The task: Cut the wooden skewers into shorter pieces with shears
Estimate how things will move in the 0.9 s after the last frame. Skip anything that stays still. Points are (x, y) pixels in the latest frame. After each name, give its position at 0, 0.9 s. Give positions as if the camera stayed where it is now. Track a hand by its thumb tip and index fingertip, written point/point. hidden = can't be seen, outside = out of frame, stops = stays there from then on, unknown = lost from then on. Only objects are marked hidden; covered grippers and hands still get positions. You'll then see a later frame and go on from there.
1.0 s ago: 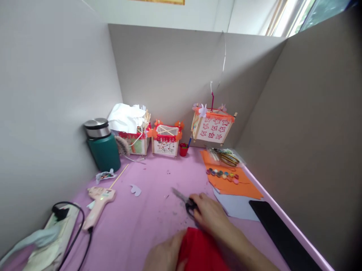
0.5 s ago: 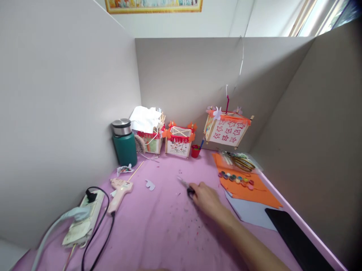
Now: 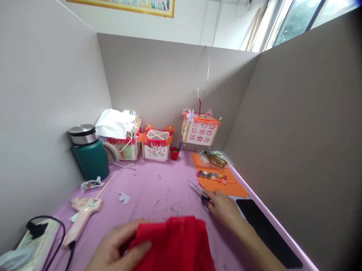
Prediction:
red cloth: (173, 245) (168, 230)
lilac paper cutout: (124, 198) (152, 193)
left hand: (149, 236)/(156, 226) (153, 198)/(154, 193)
right hand: (210, 201)/(204, 194) (175, 210)/(172, 197)

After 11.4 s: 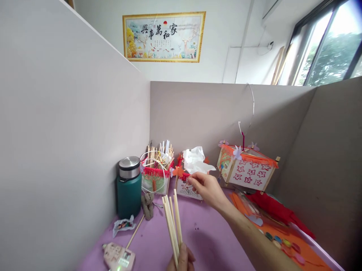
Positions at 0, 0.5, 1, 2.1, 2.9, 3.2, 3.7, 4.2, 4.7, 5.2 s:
bundle of wooden skewers: hidden hidden (163, 226) (191, 266) (191, 270) (192, 270) outside (193, 270) (197, 270) outside
wooden skewer: hidden hidden (183, 153) (232, 270) (218, 266) (217, 266) (215, 249) (218, 244) (221, 243) (222, 252)
wooden skewer: hidden hidden hidden hidden hidden hidden (209, 249) (212, 243) (214, 242) (215, 251)
right hand: (189, 176)/(188, 181) (166, 152)/(167, 150) (194, 132)/(196, 131) (213, 217)/(216, 233) (209, 222)/(205, 228) (207, 223)/(204, 230) (209, 220)/(210, 229) (213, 221)/(212, 226) (216, 223)/(212, 228) (216, 223)/(215, 229)

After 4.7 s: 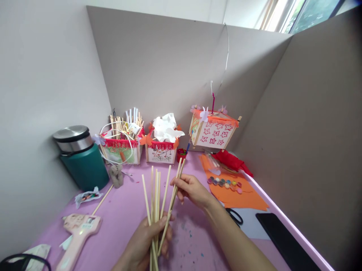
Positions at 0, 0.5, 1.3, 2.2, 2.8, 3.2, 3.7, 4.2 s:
bundle of wooden skewers: (154, 218) (156, 219) (153, 218) (155, 220) (147, 217) (149, 218) (155, 220) (154, 224)
wooden skewer: (174, 196) (174, 202) (172, 195) (172, 195) (174, 182) (175, 194) (178, 201) (178, 201)
wooden skewer: (171, 196) (171, 202) (170, 195) (171, 194) (172, 182) (175, 195) hidden hidden
wooden skewer: hidden hidden hidden hidden hidden hidden (163, 196) (170, 195)
left hand: (169, 215)/(173, 219) (170, 213)/(171, 219) (168, 213)/(168, 212) (171, 214)/(170, 212) (160, 205)/(162, 202) (158, 205)/(160, 204) (164, 209)/(170, 215) (167, 212)/(168, 213)
right hand: (174, 180)/(171, 185) (174, 180)/(174, 185) (173, 177)/(172, 181) (172, 181)/(177, 189) (170, 189)/(174, 192) (177, 198)/(180, 204) (162, 200)/(163, 205) (166, 190)/(169, 197)

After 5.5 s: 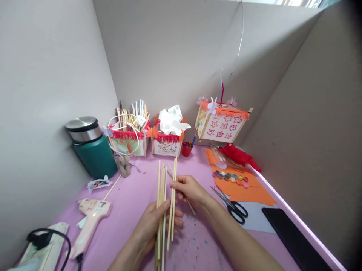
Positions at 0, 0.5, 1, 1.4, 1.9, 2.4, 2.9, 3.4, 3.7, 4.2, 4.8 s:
bundle of wooden skewers: (161, 212) (161, 212) (161, 212) (155, 211) (153, 209) (154, 208) (162, 213) (152, 209) (153, 210) (160, 214) (155, 210)
wooden skewer: (174, 199) (173, 201) (172, 201) (177, 201) (179, 203) (192, 192) stops
long pale wooden skewer: hidden hidden hidden hidden hidden hidden (171, 215) (189, 214) (187, 207) (188, 220) (189, 217)
long wooden skewer: hidden hidden hidden hidden hidden hidden hidden hidden hidden (168, 219) (176, 218)
left hand: (173, 200)/(176, 204) (173, 202)/(178, 204) (174, 200)/(175, 205) (167, 195)/(169, 199) (162, 193)/(165, 193) (161, 193)/(167, 193) (170, 199)/(176, 199) (162, 194)/(165, 194) (160, 192)/(165, 193) (171, 199)/(179, 202) (165, 194)/(168, 198)
right hand: (169, 183)/(173, 189) (166, 186)/(173, 190) (167, 185)/(168, 192) (168, 185)/(173, 194) (172, 192)/(176, 198) (186, 182)/(188, 184) (169, 181)/(174, 188) (177, 182)/(180, 187) (176, 178)/(180, 185) (169, 182)/(170, 189) (171, 180)/(178, 187)

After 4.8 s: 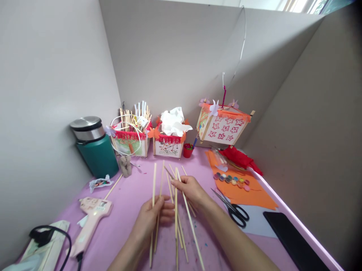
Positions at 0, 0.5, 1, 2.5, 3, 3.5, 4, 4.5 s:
bundle of wooden skewers: (156, 211) (154, 209) hidden (155, 210) (153, 210) (154, 211) (153, 210) (156, 202)
wooden skewer: (183, 192) (183, 192) (183, 192) (183, 192) (183, 192) (185, 192) (183, 193) (157, 202)
wooden skewer: (181, 189) (181, 189) (181, 189) (181, 189) (181, 189) (184, 190) (180, 192) (154, 192)
wooden skewer: (196, 194) (196, 194) hidden (197, 195) (188, 193) (187, 189) (181, 193) (157, 202)
long pale wooden skewer: (190, 218) (188, 213) (190, 210) (156, 218) (155, 218) (156, 217) (155, 217) (160, 208)
long wooden skewer: (176, 219) (169, 224) stops
right hand: (172, 181)/(179, 188) (171, 179)/(175, 188) (179, 168)/(182, 177) (183, 178)/(186, 183) (184, 189)/(186, 191) (186, 189)/(185, 191) (181, 193)/(181, 196) (155, 203)/(155, 205)

